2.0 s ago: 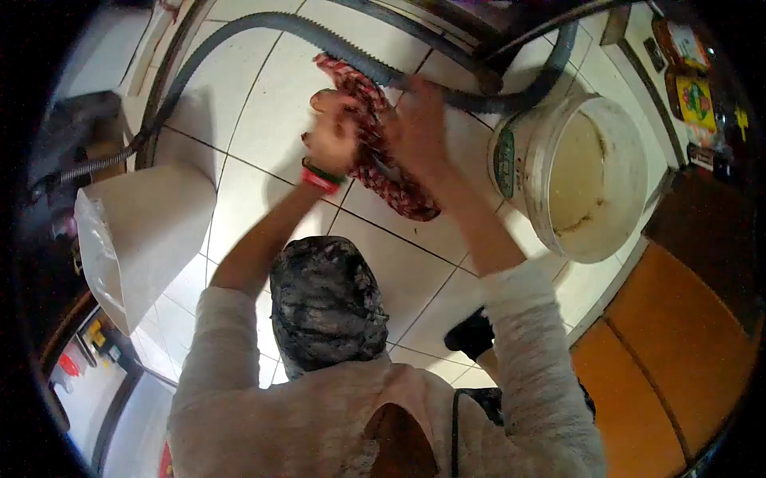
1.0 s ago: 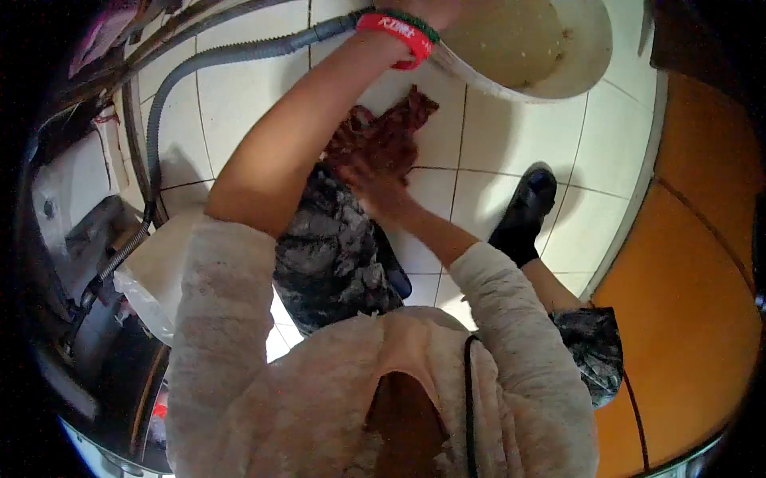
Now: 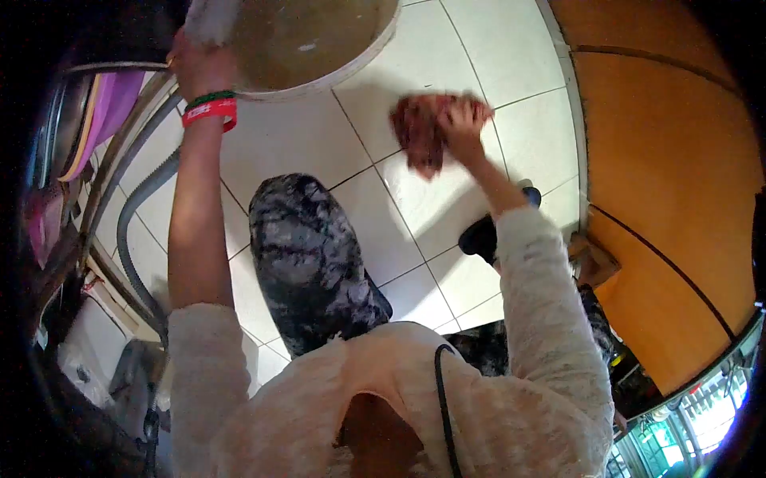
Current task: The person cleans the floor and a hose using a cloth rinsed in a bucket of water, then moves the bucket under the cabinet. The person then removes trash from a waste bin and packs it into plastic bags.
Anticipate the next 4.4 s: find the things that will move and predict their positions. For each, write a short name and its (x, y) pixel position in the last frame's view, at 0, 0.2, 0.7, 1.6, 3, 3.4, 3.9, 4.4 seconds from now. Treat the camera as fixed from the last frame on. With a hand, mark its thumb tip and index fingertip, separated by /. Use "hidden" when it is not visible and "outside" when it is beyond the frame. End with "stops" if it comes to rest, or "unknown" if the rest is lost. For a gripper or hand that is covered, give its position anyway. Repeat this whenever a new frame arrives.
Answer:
red and white striped cloth: (427, 125) (424, 32) (534, 106) (556, 154) outside (472, 48) (434, 149) outside
white plastic bucket: (299, 38) (296, 38) (297, 17) (248, 34) (260, 59) (247, 123) (220, 209) (221, 163)
left hand: (212, 43)/(190, 29) (211, 42)/(191, 25) (211, 41)/(185, 27) (186, 54)/(152, 53) (186, 123)/(163, 116) (191, 196)/(166, 193) (173, 270)/(157, 271) (293, 120)/(227, 114)
right hand: (443, 126)/(438, 109) (450, 31)/(448, 11) (556, 132)/(566, 99) (575, 165)/(582, 159) (404, 9)/outside (474, 66)/(469, 27) (453, 165)/(430, 172) outside

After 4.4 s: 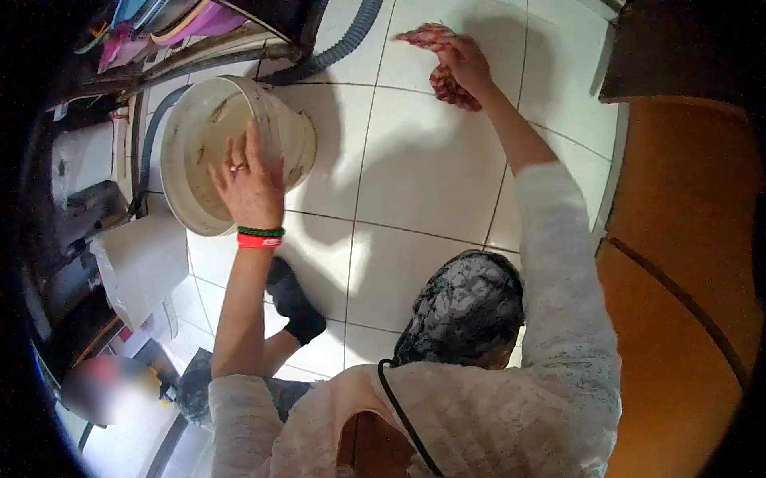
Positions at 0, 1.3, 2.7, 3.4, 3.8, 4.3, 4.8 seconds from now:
red and white striped cloth: (445, 66) (516, 152) (606, 52) outside (449, 31) (579, 49) (404, 10)
white plastic bucket: (230, 149) (207, 146) (213, 134) (208, 120) (205, 116) (205, 129) (205, 129)
gray corrugated hose: (305, 69) (305, 69) (305, 69) (305, 69) (305, 69) (305, 69) (330, 52)
left hand: (303, 155)/(256, 117) (245, 134)/(229, 109) (227, 159)/(215, 139) (228, 138)/(218, 118) (230, 126)/(216, 103) (222, 145)/(209, 120) (327, 64)/(317, 26)
right hand: (443, 55)/(443, 39) (500, 163)/(528, 139) (599, 38)/(609, 28) outside (467, 46)/(450, 29) (558, 56)/(561, 45) (414, 18)/(398, 1)

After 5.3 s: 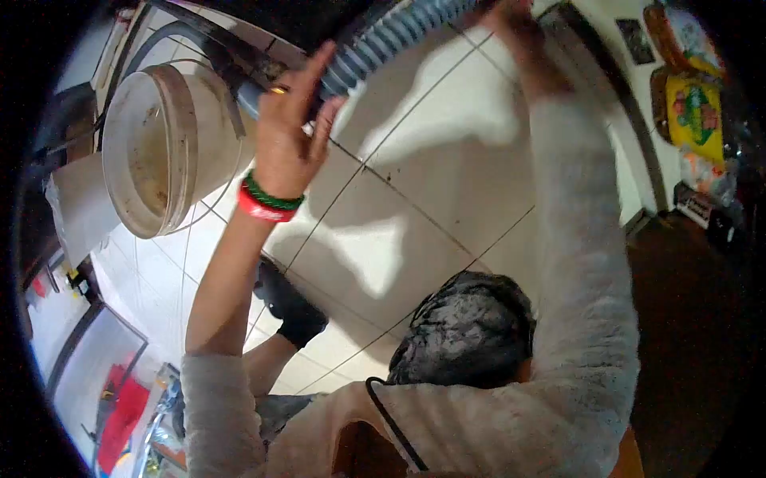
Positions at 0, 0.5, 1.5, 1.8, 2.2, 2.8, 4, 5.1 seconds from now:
red and white striped cloth: (497, 12) (356, 119) (381, 167) (554, 210) (515, 228) (375, 174) (291, 159) (294, 160)
gray corrugated hose: (341, 69) (309, 62) (365, 106) (350, 112) stops
left hand: (335, 98)/(334, 51) (316, 86)/(305, 41) (362, 114)/(366, 85) (319, 189)/(301, 165) (404, 212)/(417, 191) (330, 212)/(328, 207) (42, 266)/(41, 263) (87, 223)/(84, 215)
right hand: (483, 12)/outside (321, 135)/(317, 122) (390, 182)/(378, 157) (545, 219)/(558, 196) (513, 222)/(525, 210) (383, 173)/(376, 152) (311, 196)/(299, 155) (313, 185)/(289, 151)

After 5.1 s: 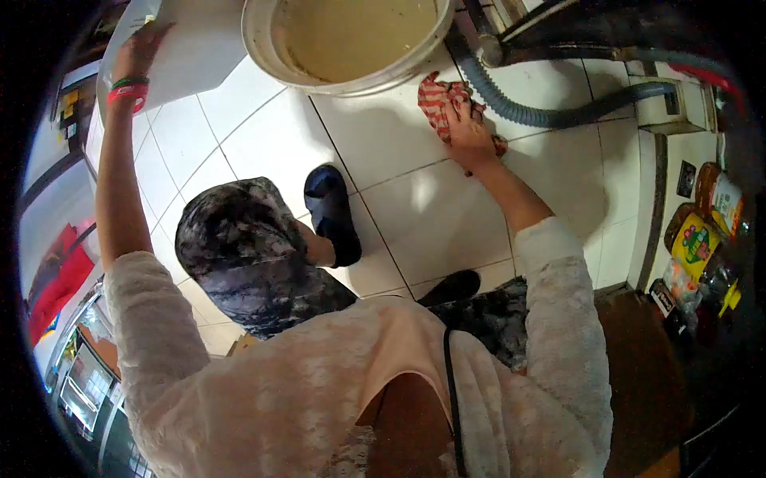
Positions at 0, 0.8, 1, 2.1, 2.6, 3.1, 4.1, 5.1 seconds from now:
red and white striped cloth: (448, 110) (484, 158) (478, 151) (460, 125) (588, 161) (574, 246) (652, 195) (619, 121)
white plastic bucket: (347, 36) (375, 72) (374, 73) (356, 31) (352, 8) (362, 5) (342, 3) (398, 5)
gray corrugated hose: (509, 110) (509, 110) (509, 110) (509, 110) (509, 110) (509, 110) (509, 110) (524, 104)
left hand: (164, 31)/(163, 22) (374, 37)/(366, 23) (375, 33)/(362, 23) (364, 42)/(358, 24) (340, 43)/(343, 25) (373, 38)/(356, 26) (375, 36)/(365, 35) (574, 111)/(600, 90)
right hand: (449, 138)/(449, 101) (483, 187)/(471, 159) (478, 164)/(467, 140) (451, 137)/(436, 124) (569, 170)/(571, 163) (565, 228)/(579, 233) (665, 172)/(655, 166) (612, 105)/(620, 95)

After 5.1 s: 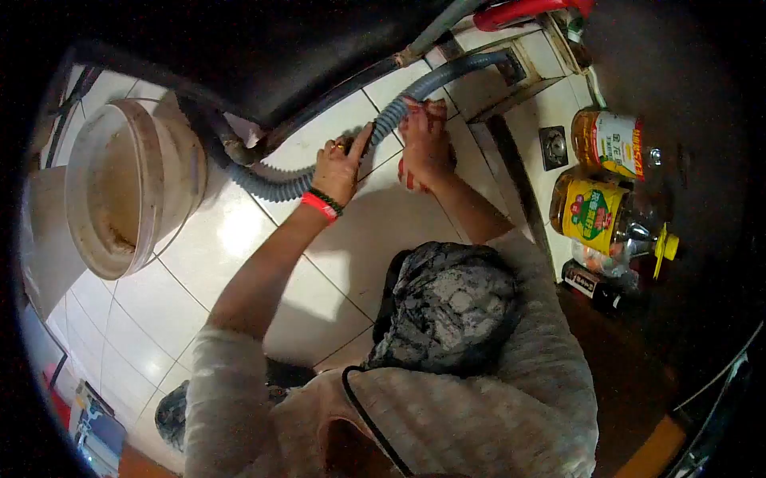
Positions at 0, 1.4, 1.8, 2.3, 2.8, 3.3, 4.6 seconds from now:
red and white striped cloth: (424, 137) (512, 70) (511, 83) (483, 81) (469, 107) (502, 140) (510, 70)
white plastic bucket: (132, 185) (136, 217) (133, 212) (132, 209) (151, 180) (151, 180) (137, 217)
gray corrugated hose: (305, 182) (314, 207) (314, 207) (314, 207) (314, 207) (306, 197) (303, 190)
left hand: (350, 165)/(366, 125) (122, 235)/(113, 221) (124, 232)/(115, 216) (129, 227)/(125, 217) (144, 195)/(107, 184) (381, 158)/(394, 119) (137, 242)/(120, 225)
right hand: (409, 125)/(415, 107) (508, 56)/(506, 50) (513, 70)/(512, 69) (475, 65)/(478, 65) (469, 77)/(466, 80) (528, 110)/(510, 101) (503, 57)/(508, 55)

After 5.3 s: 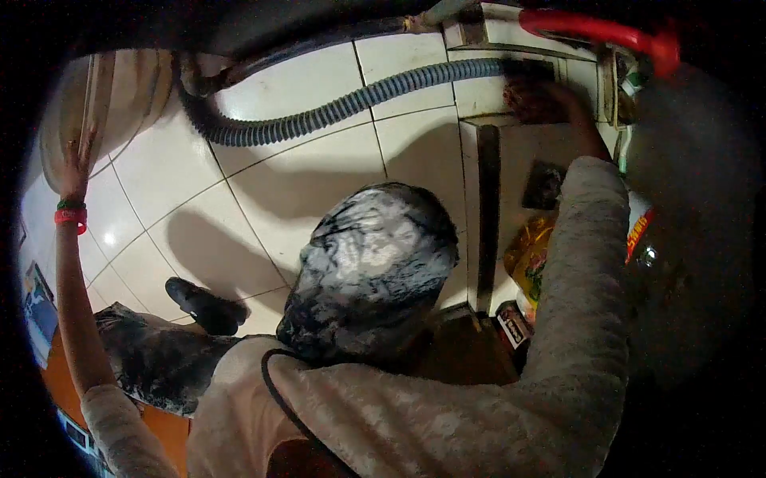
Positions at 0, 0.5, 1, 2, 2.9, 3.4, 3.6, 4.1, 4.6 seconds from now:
red and white striped cloth: (533, 98) (452, 107) (397, 170) (437, 102) (432, 205) (407, 189) (340, 183) (78, 241) (94, 221)
white plastic bucket: (102, 114) (102, 94) (94, 96) (96, 90) (96, 90) (89, 123) (87, 161) (83, 237) (86, 236)
gray corrugated hose: (269, 130) (269, 130) (269, 130) (248, 112) (214, 175) stops
left hand: (87, 147)/(89, 123) (94, 137)/(96, 111) (97, 135)/(93, 126) (215, 150)/(223, 118) (106, 188)/(72, 181) (96, 207)/(84, 209) (110, 244)/(98, 246) (141, 314)/(123, 304) (95, 258)/(82, 239)
right hand: (551, 85)/(540, 87) (449, 87)/(458, 91) (433, 175)/(438, 159) (457, 85)/(462, 78) (424, 188)/(424, 178) (388, 189)/(409, 164) (328, 202)/(324, 166) unknown

